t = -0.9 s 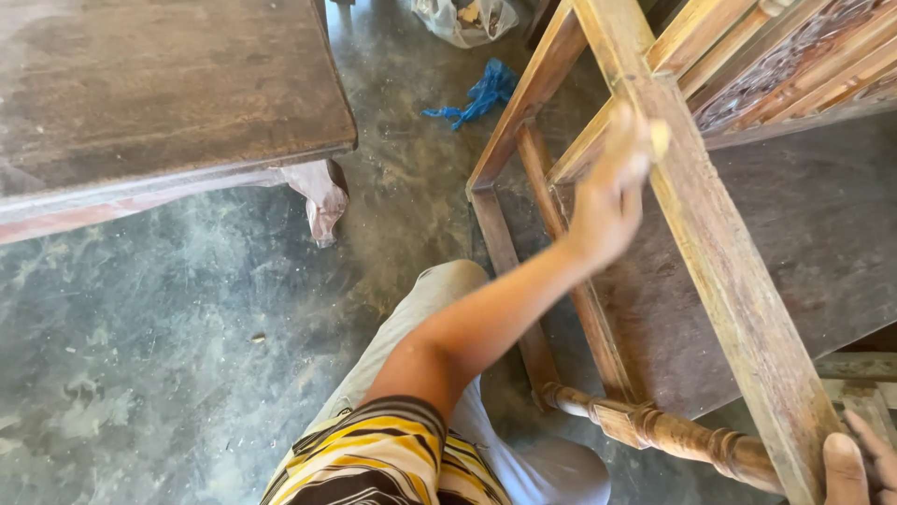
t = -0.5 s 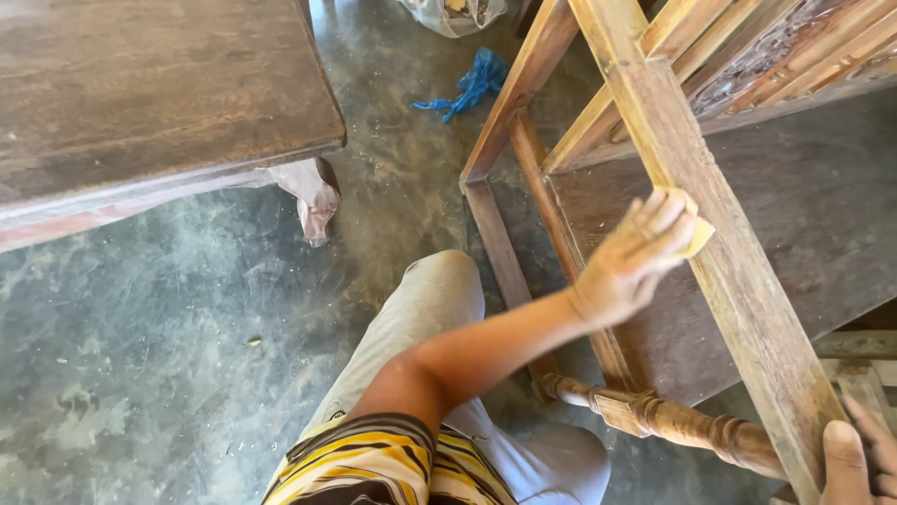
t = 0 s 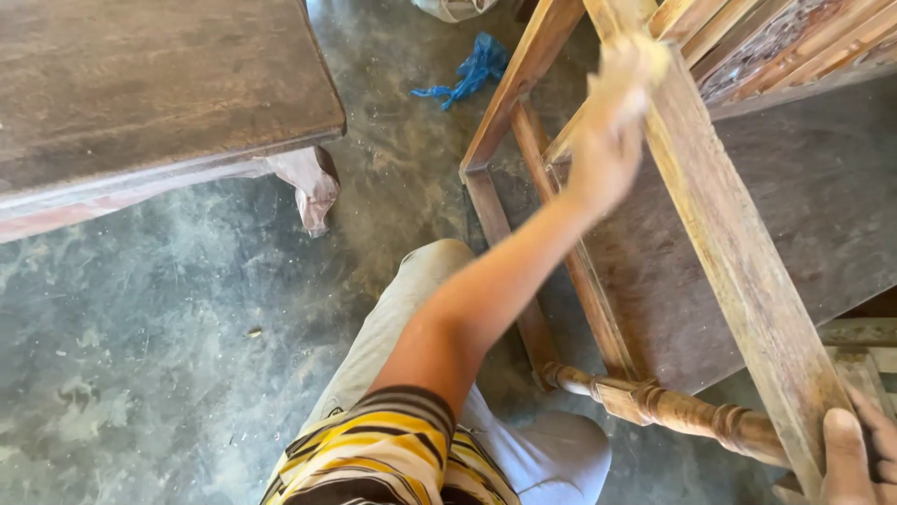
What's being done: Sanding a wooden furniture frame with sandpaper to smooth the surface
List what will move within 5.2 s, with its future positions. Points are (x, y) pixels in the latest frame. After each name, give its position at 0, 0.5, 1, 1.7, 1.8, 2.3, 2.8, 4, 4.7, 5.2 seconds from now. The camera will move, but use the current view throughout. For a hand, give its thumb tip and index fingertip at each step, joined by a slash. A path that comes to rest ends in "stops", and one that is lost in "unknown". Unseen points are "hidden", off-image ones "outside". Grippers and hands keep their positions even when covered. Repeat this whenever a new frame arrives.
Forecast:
folded yellow sandpaper: (649, 59) (628, 7) (659, 88) (652, 67) (710, 203) (810, 414) outside outside outside outside
left hand: (642, 115)/(643, 70) (636, 78)/(614, 25) (657, 132)/(645, 83) (648, 130)/(638, 72) (697, 241)/(707, 209) (758, 417)/(806, 423) (791, 485)/outside outside/(862, 501) outside outside
right hand: (841, 421)/(845, 389) (848, 422)/(855, 389) (840, 416)/(846, 387) (841, 410)/(850, 382) (841, 413)/(850, 385) (863, 427)/(857, 403) (854, 431)/(833, 402) (878, 458)/(816, 412) (841, 452)/(790, 410) (878, 484)/(825, 440)

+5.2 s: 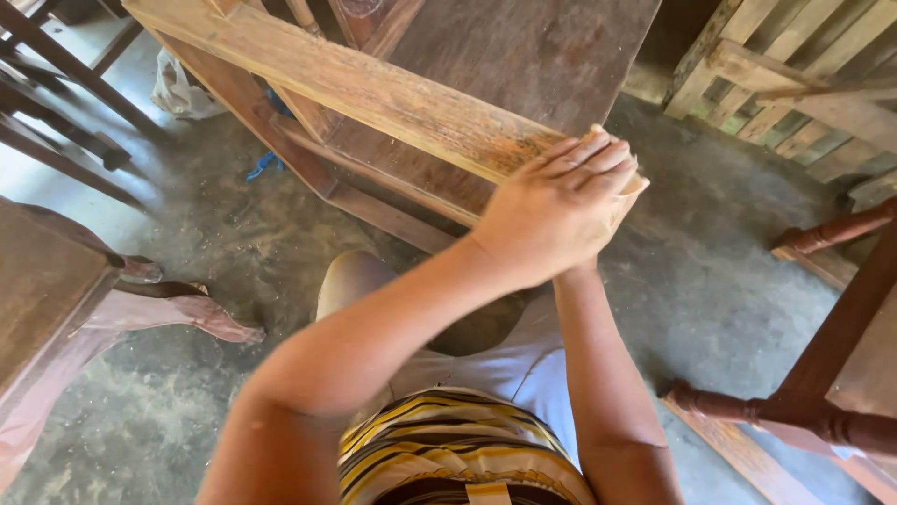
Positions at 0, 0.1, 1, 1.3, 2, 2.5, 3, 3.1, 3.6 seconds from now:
folded yellow sandpaper: (626, 180) (520, 123) (472, 103) (403, 73) (338, 25) (352, 19) (269, 30) (299, 31) (149, 53)
left hand: (614, 188)/(631, 161) (492, 155)/(534, 107) (474, 152)/(493, 125) (404, 104)/(443, 96) (363, 63)/(371, 37) (396, 79)/(404, 84) (306, 54)/(311, 11) (344, 69)/(347, 29) (200, 70)/(181, 43)
right hand: (628, 151)/(583, 152) (630, 161)/(586, 161) (616, 184)/(579, 197) (617, 182)/(577, 201) (645, 199)/(595, 182) (642, 199)/(606, 153) (643, 199)/(614, 159) (641, 192)/(609, 154) (615, 146)/(598, 94)

